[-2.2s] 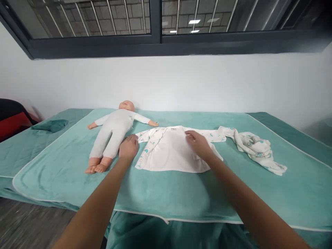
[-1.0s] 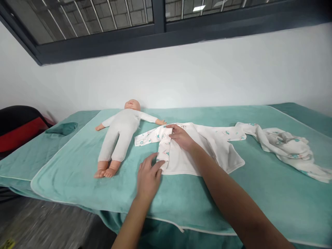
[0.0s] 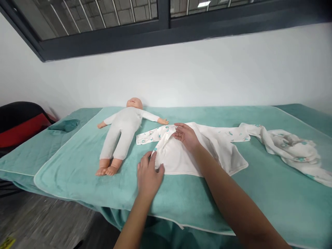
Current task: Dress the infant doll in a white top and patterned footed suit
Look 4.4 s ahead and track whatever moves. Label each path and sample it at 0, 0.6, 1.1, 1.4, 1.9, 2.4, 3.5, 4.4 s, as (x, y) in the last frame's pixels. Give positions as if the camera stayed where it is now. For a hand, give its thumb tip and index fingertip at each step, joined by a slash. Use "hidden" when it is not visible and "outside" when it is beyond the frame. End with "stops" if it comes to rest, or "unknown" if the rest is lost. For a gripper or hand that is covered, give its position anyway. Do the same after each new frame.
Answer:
baby doll: (126, 122) (126, 122) (126, 122) (126, 122) (126, 122) (126, 122) (124, 121) (201, 142)
white patterned baby top: (202, 147) (195, 144) (197, 145) (188, 148) (187, 147) (185, 150) stops
left hand: (160, 163)/(157, 152) (145, 161)/(144, 158) (146, 162)/(146, 156) (145, 169)/(151, 161) (166, 174)/(170, 171) (156, 175)/(161, 171) (118, 157)/(114, 155) (212, 215)/(203, 202)
right hand: (176, 126)/(175, 124) (167, 140)/(160, 131) (174, 136)/(176, 128) (187, 136)/(191, 128) (187, 150)/(190, 139) (183, 178)/(181, 159) (134, 106)/(137, 110) unknown

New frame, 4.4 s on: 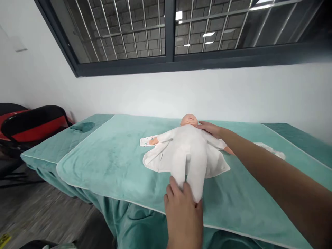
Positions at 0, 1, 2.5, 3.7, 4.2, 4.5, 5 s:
baby doll: (189, 145) (188, 155) (192, 147) (184, 149) stops
white patterned baby top: (165, 158) (169, 156) (168, 156) (175, 147) (173, 141) (171, 143) (169, 147)
left hand: (193, 201)/(187, 191) (165, 150)/(165, 146) (162, 142)/(162, 139) (174, 133)/(173, 136) (173, 152)/(171, 148) (169, 162)/(169, 160) (161, 164)/(164, 165)

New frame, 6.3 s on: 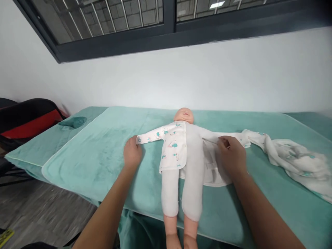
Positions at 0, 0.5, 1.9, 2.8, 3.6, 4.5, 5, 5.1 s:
baby doll: (187, 152) (187, 152) (175, 140) (174, 141) (180, 154) stops
white patterned baby top: (174, 145) (177, 146) (230, 157) (216, 156) (202, 146) (193, 145) (191, 146) (190, 147)
left hand: (136, 144)/(137, 137) (164, 161)/(164, 167) (209, 133)/(209, 129) (215, 135)/(217, 135) (190, 129)/(186, 127) (180, 130)/(184, 132) stops
right hand: (220, 141)/(219, 138) (230, 147)/(230, 151) (258, 146)/(252, 139) (264, 182)/(249, 165) (200, 163)/(200, 154) (195, 150)/(199, 153) (194, 149)/(197, 154) (191, 149)/(193, 155)

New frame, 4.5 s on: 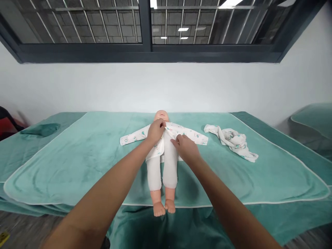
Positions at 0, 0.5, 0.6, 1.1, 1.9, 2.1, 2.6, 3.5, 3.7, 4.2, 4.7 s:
white patterned baby top: (172, 134) (170, 136) (169, 136) (160, 143) (156, 145) (156, 142) (165, 133) stops
patterned baby pants: (233, 140) (233, 140) (233, 140) (233, 140) (233, 140) (233, 140) (233, 140) (226, 143) (208, 164) (164, 185) (206, 195)
left hand: (162, 127)/(165, 128) (163, 129)/(166, 129) (163, 128)/(165, 128) (157, 130)/(155, 128) (158, 161)/(159, 162) (145, 152)/(145, 150) (159, 138)/(157, 134) (157, 165)/(157, 159) (160, 181)/(160, 175) (146, 185)/(145, 170) (201, 225)/(202, 227)
right hand: (174, 140)/(177, 143) (173, 140)/(176, 144) (171, 139)/(173, 144) (169, 137)/(167, 137) (158, 121)/(160, 123) (173, 130)/(174, 130) (177, 130)/(175, 136) (227, 144)/(226, 142) (209, 150)/(206, 146) (176, 182)/(171, 162) (207, 166)/(198, 164)

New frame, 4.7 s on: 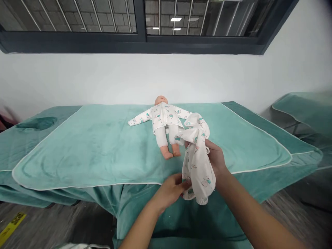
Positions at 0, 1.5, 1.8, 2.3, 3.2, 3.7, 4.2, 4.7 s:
patterned baby pants: (198, 159) (167, 158) (163, 174) (162, 172) (167, 165) (173, 155) (165, 163) (169, 157)
left hand: (194, 181)/(196, 185) (153, 130)/(152, 129) (154, 136)/(155, 135) (155, 138)/(155, 139) (167, 136)/(168, 127) (172, 136)/(168, 133) (163, 124)/(161, 133) (161, 132)/(161, 127)

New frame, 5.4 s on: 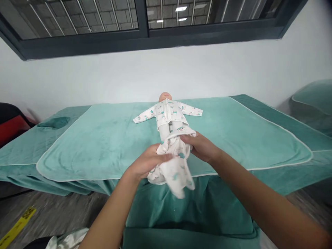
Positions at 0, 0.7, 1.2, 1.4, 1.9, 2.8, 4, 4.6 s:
patterned baby pants: (174, 160) (177, 165) (179, 157) (182, 151) (179, 138) (170, 137) (172, 134) (169, 135)
left hand: (176, 154)/(176, 150) (178, 148)/(178, 150) (184, 141)/(183, 141) (187, 135)/(187, 135) (180, 120)/(178, 121) (165, 125)/(165, 125) (163, 124)/(164, 127) (158, 121)/(162, 124)
right hand: (177, 139)/(171, 141) (188, 151)/(185, 147) (188, 142)/(185, 143) (189, 138)/(186, 138) unknown

